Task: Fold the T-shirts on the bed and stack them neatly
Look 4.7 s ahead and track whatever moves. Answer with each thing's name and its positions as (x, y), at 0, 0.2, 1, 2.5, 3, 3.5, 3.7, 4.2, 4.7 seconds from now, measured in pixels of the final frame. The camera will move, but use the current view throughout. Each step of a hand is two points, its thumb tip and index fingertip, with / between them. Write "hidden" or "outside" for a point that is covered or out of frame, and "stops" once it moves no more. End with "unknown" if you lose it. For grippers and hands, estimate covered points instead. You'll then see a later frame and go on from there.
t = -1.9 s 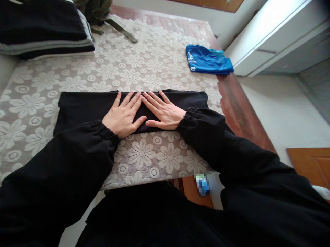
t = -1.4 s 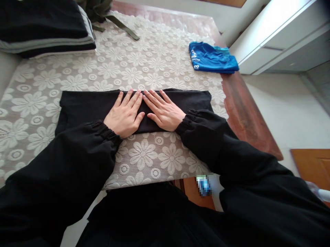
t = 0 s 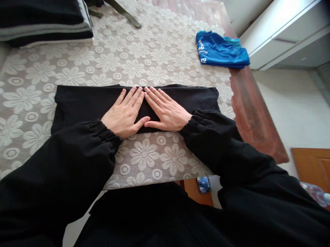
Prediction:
left hand: (148, 117)/(145, 91) (148, 121)/(146, 92) (145, 134)/(145, 91) (148, 135)/(146, 91) (149, 135)/(147, 90) (149, 135)/(147, 91) (149, 135)/(146, 91) (148, 135)/(146, 91) (148, 133)/(146, 90)

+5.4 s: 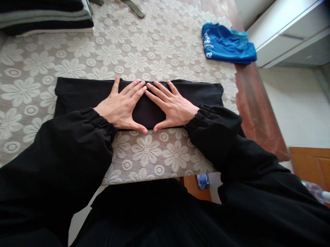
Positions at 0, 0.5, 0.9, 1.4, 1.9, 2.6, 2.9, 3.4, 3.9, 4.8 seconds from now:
left hand: (152, 128)/(148, 85) (150, 129)/(149, 85) (147, 128)/(147, 86) (142, 131)/(145, 87) (142, 133)/(145, 87) (141, 133)/(145, 88) (141, 132)/(144, 88) (142, 131)/(145, 88) (143, 126)/(145, 87) (146, 122)/(144, 86)

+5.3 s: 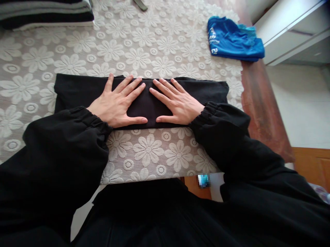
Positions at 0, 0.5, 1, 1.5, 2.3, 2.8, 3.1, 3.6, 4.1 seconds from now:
plain black T-shirt: (144, 103) (144, 103) (144, 103) (144, 103) (144, 104) (138, 100) (205, 91) (195, 102) (196, 102)
left hand: (149, 117)/(147, 82) (107, 103)/(99, 77) (79, 98)/(47, 81) unknown
right hand: (153, 123)/(146, 90) (183, 113)/(181, 85) (194, 106)/(193, 83) (192, 105)/(193, 84) (148, 118)/(139, 112) (212, 35)/(151, 57) (226, 65)/(207, 61) (220, 105)/(225, 101) (220, 106)/(221, 91)

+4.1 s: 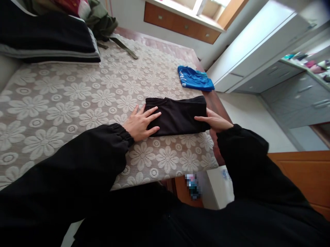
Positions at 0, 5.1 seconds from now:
plain black T-shirt: (176, 117) (218, 61)
black T-shirt with red logo: (46, 32) (80, 67)
left hand: (158, 128)/(161, 113) (60, 64)/(86, 67)
right hand: (192, 119)/(192, 110) (54, 75)/(59, 62)

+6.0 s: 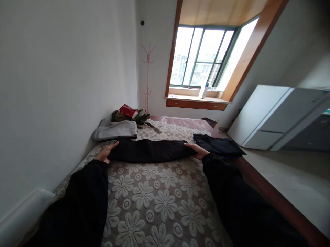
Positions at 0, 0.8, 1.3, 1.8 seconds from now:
black T-shirt with red logo: (150, 151) (166, 145) (166, 144) (170, 152)
left hand: (120, 140)/(121, 142) (137, 135)/(138, 131) (139, 134)/(139, 131) (125, 156)/(123, 155)
right hand: (184, 146)/(185, 144) (195, 140)/(193, 136) (196, 134)/(196, 133) (223, 161)/(223, 161)

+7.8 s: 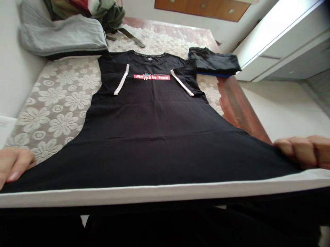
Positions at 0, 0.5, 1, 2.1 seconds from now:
black T-shirt with red logo: (154, 120) (154, 120) (154, 113) (154, 113)
right hand: outside/(307, 146) outside/(305, 152) (275, 104)/(253, 113) (175, 81)/(175, 72)

